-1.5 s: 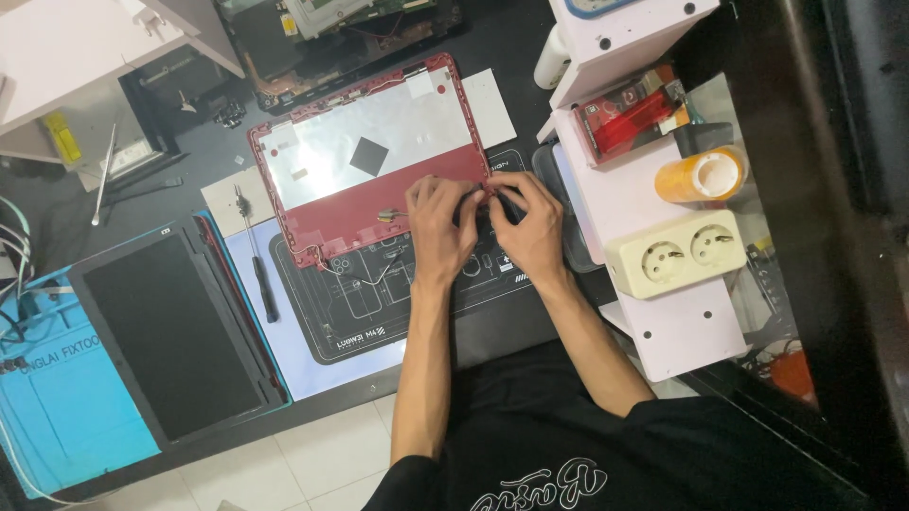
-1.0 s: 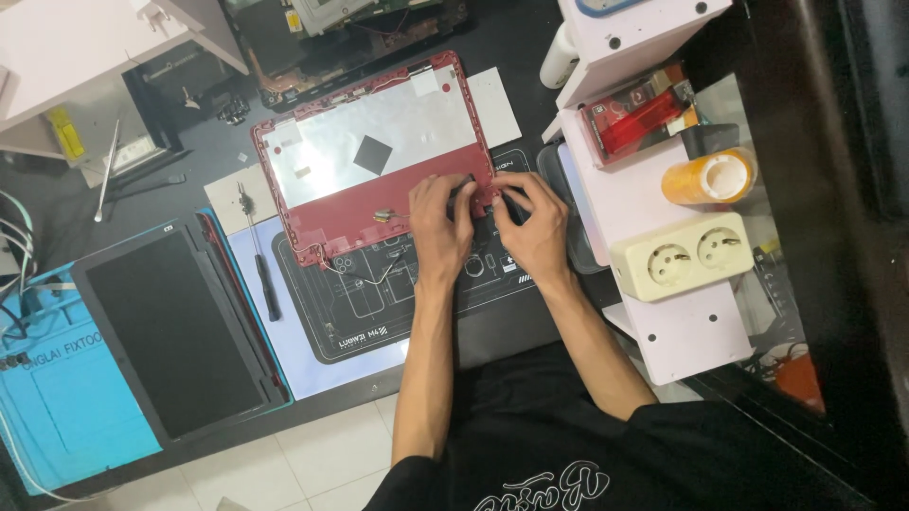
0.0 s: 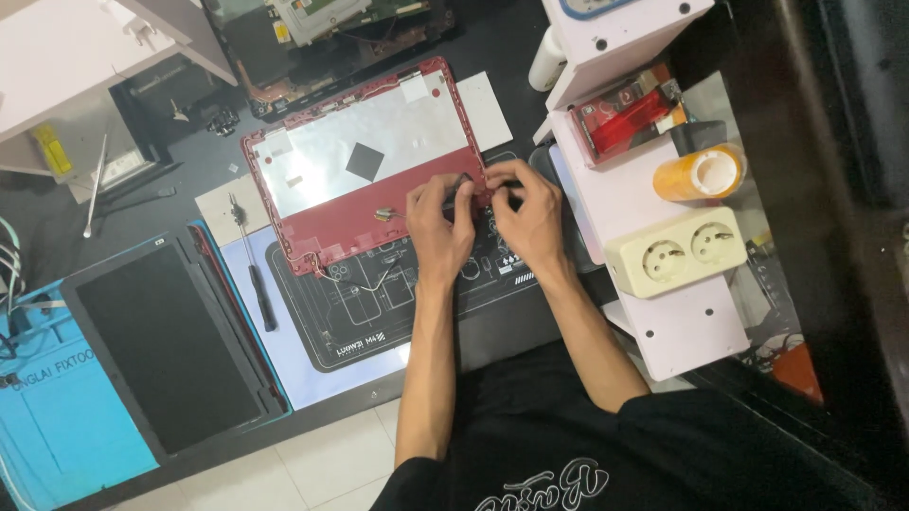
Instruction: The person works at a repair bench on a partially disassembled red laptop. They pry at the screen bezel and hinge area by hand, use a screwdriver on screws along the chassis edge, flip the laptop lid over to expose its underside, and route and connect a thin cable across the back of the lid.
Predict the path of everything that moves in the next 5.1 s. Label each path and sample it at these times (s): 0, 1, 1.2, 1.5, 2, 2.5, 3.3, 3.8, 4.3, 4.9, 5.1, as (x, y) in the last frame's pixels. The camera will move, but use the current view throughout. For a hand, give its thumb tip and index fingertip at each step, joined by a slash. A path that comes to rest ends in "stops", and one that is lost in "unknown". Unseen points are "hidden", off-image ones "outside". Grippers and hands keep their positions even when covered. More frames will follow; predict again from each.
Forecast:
thin black laptop cable with connector: (457, 187) (445, 184) (443, 185) (445, 188) (441, 187) (439, 182) (444, 179) (442, 182) (437, 180) (451, 172) (454, 168)
left hand: (466, 184)/(462, 180) (448, 181)/(449, 179) (447, 180)/(451, 180) (448, 183)/(453, 182) (441, 183)/(445, 182) (437, 179)/(442, 179) (437, 170)/(450, 171) (442, 172)/(460, 160) (446, 172)/(441, 169) (460, 167)/(454, 153) (456, 158)/(450, 143)
right hand: (501, 186)/(490, 169) (490, 187)/(489, 165) (489, 189)/(488, 164) (491, 190)/(485, 162) (487, 189)/(479, 160) (486, 188)/(479, 158) (495, 182)/(487, 149) (490, 181)/(481, 143) (486, 183)/(469, 147) stops

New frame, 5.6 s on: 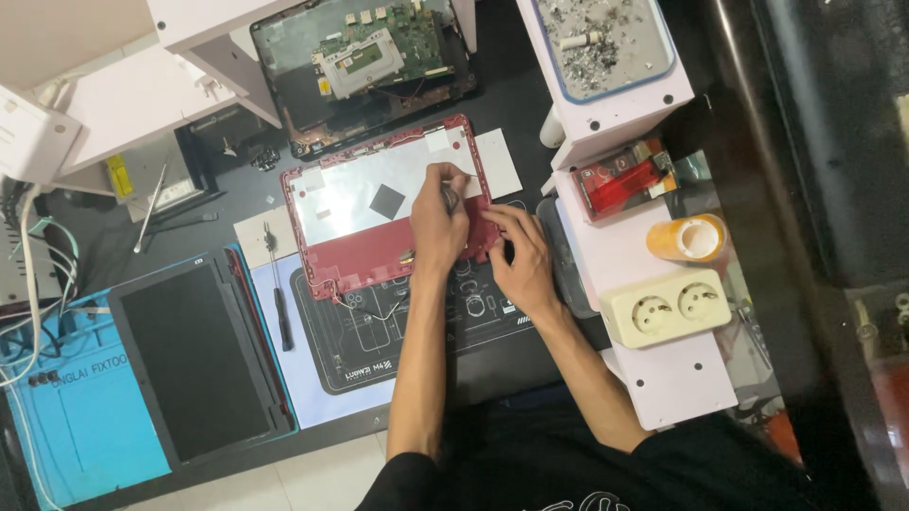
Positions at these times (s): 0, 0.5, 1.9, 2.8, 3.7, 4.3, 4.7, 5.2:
thin black laptop cable with connector: (450, 197) (446, 192) (441, 200) (451, 202) (456, 211) (438, 191) (447, 166) (465, 169)
left hand: (457, 180)/(456, 174) (456, 172)/(455, 173) (457, 179)/(457, 184) (464, 184)/(458, 188) (470, 190)/(465, 191) (463, 168)/(463, 177) (464, 150)/(444, 141) (464, 165)/(462, 156)
right hand: (500, 240)/(486, 211) (499, 234)/(485, 206) (489, 185)/(498, 184) (486, 189)/(487, 180) (487, 186)/(492, 176) (491, 177)/(495, 170) (480, 167)/(484, 139) (483, 165)/(488, 134)

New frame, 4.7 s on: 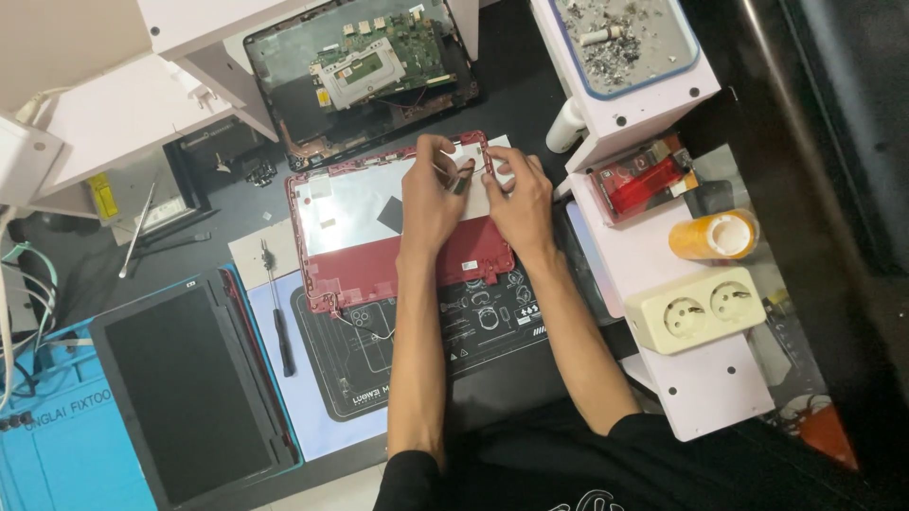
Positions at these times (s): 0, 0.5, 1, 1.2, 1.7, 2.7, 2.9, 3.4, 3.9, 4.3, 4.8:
thin black laptop cable with connector: (453, 177) (470, 180) (481, 182) (477, 175) (449, 175) (386, 187) (430, 179) (429, 170) (427, 168) (425, 164) (430, 161)
left hand: (470, 161)/(450, 152) (469, 176)/(468, 167) (477, 171)/(476, 162) (471, 167)/(470, 155) (444, 165)/(445, 153) (386, 155)/(394, 161) (421, 169)/(409, 153) (420, 178)/(417, 163) (419, 164)/(414, 156) (419, 155)/(413, 156) (421, 152)/(415, 153)
right hand: (486, 178)/(490, 149) (488, 176)/(494, 144) (492, 175)/(494, 143) (489, 174)/(495, 145) (489, 175)/(495, 146) (489, 176)/(486, 151) (487, 175)/(484, 153) (468, 174)/(472, 146) (451, 179)/(445, 158) stops

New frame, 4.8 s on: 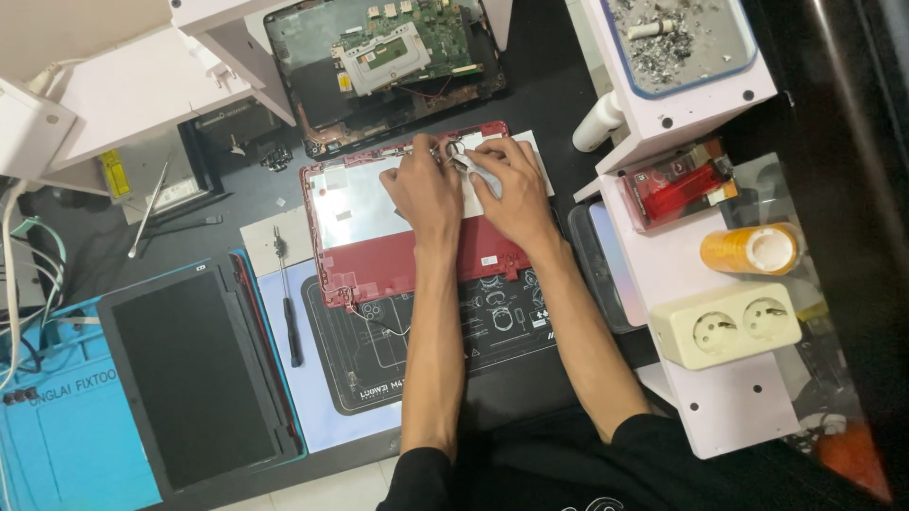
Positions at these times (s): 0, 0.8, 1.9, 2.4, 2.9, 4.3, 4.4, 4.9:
thin black laptop cable with connector: (453, 155) (448, 152) (451, 141) (450, 163) (451, 164) (456, 173) (456, 176) (457, 183)
left hand: (444, 146)/(438, 146) (438, 144)/(434, 147) (443, 134)/(443, 131) (447, 163)/(445, 152) (438, 181)/(444, 165) (459, 176)/(450, 169) (459, 180)/(450, 173) (453, 182)/(446, 179)
right hand: (476, 178)/(468, 151) (476, 176)/(468, 154) (479, 177)/(470, 153) (474, 174)/(468, 146) (466, 165)/(467, 138) (466, 141)/(470, 133) (466, 140)/(470, 135) (465, 134)/(472, 131)

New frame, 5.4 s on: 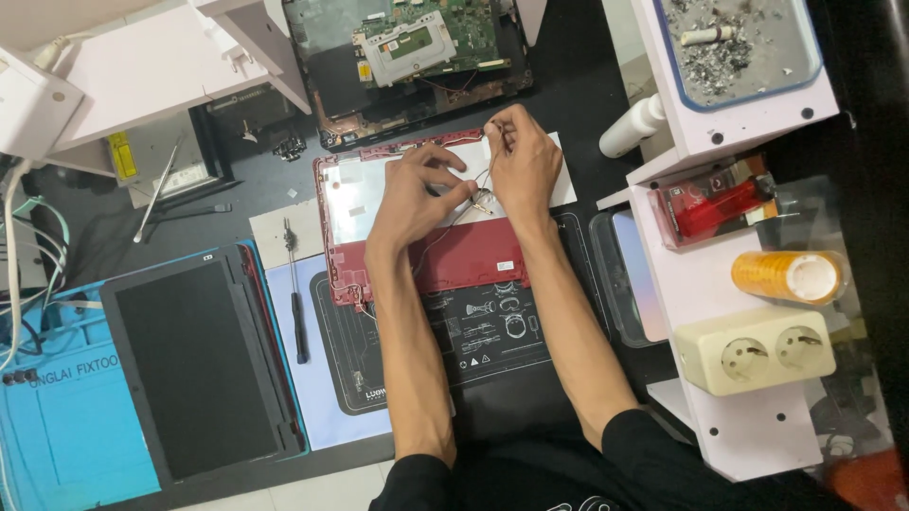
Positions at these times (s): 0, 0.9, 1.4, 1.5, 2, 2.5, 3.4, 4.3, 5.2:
left hand: (472, 188)/(468, 182) (474, 202)/(470, 195) stops

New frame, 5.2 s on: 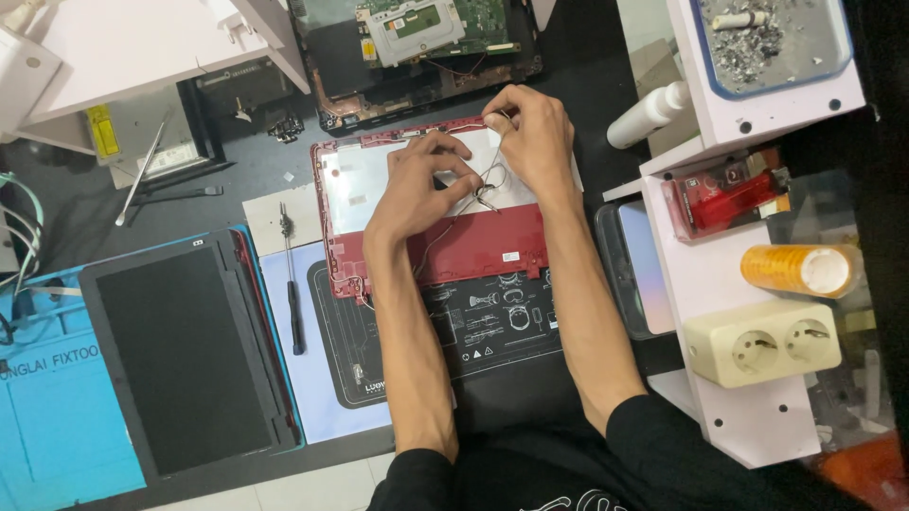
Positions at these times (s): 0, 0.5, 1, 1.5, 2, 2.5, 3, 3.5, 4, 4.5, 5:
left hand: (476, 188)/(472, 186) (474, 185)/(470, 183) (474, 180)/(468, 181) (478, 139)/(477, 118) (479, 127)/(477, 123) (480, 130)/(476, 122) (479, 132)/(475, 124) stops
right hand: (485, 118)/(491, 113) (492, 122)/(498, 115) (506, 130)/(503, 123) (498, 132)/(501, 111) (498, 126)/(500, 115) (497, 121)/(502, 110) (516, 141)/(500, 121) (509, 121)/(500, 112) (499, 123)/(501, 118) stops

